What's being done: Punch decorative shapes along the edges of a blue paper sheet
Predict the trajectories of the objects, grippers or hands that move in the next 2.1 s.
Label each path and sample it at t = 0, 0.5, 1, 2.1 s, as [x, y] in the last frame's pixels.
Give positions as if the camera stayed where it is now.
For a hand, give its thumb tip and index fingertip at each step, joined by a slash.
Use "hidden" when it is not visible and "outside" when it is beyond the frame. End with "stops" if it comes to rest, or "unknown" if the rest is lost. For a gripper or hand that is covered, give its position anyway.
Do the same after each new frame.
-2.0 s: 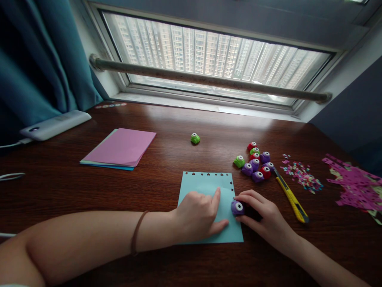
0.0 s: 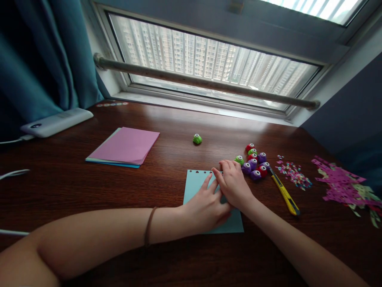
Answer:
purple craft punch: hidden hidden [238, 201] [253, 181]
left hand: [229, 213]/[236, 202] [230, 214]/[237, 202] [231, 214]/[240, 193] [230, 214]/[233, 194]
right hand: [214, 169]/[218, 165] [216, 167]/[216, 165] [242, 206]/[238, 183] [255, 183]/[251, 168]

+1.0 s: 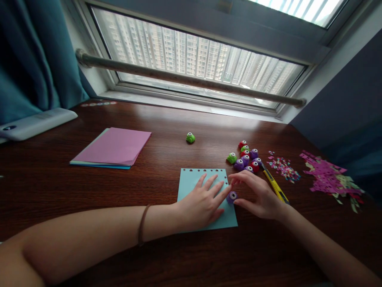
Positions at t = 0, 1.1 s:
purple craft punch: [232, 197] [246, 176]
right hand: [236, 201]/[231, 179] [247, 179]/[244, 165]

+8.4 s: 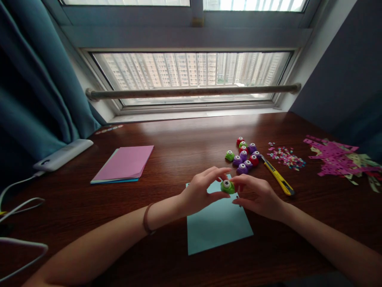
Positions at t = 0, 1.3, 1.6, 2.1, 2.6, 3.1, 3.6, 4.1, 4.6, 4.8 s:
green craft punch: [227, 187] [236, 183] [237, 189] stops
light blue paper sheet with punched edges: [214, 210] [206, 191] stops
left hand: [231, 197]/[233, 170] [227, 214]/[224, 179] [225, 212]/[223, 179] [225, 209]/[223, 180] unknown
right hand: [235, 201]/[231, 182] [237, 189]/[236, 183] [239, 193]/[236, 188] [238, 200]/[240, 194] [238, 199]/[241, 193] [237, 201]/[240, 195] [236, 197]/[238, 193] stops

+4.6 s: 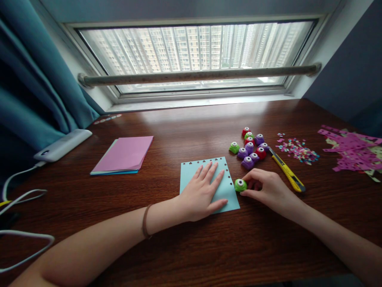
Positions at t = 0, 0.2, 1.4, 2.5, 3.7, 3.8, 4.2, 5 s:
green craft punch: [241, 185] [240, 186] [234, 191] [236, 194] [235, 193] [235, 193] [235, 194] hidden
right hand: [242, 191]/[242, 186] [241, 191]/[241, 186] [238, 197]/[231, 189] [240, 196]/[231, 178] [240, 196]/[233, 179] [240, 196]/[233, 179] [238, 197]/[232, 179] [210, 169]/[210, 159]

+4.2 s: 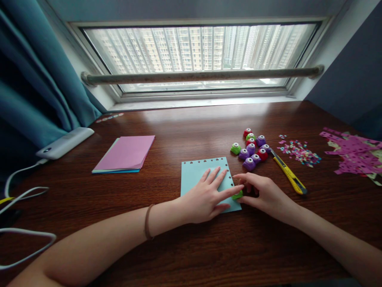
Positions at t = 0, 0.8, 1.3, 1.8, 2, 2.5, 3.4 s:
green craft punch: [237, 195] hidden hidden hidden hidden hidden [245, 174]
left hand: [229, 207]/[243, 187] [229, 208]/[237, 188] [229, 208]/[241, 190] [230, 205]/[239, 187] [229, 205]/[238, 187] [227, 208]/[237, 193] [228, 206]/[231, 182]
right hand: [240, 198]/[233, 180] [212, 170]/[212, 160] [204, 175]/[212, 159] [203, 176]/[210, 160] [204, 177]/[209, 161] [206, 170]/[210, 161] [245, 179]/[236, 166]

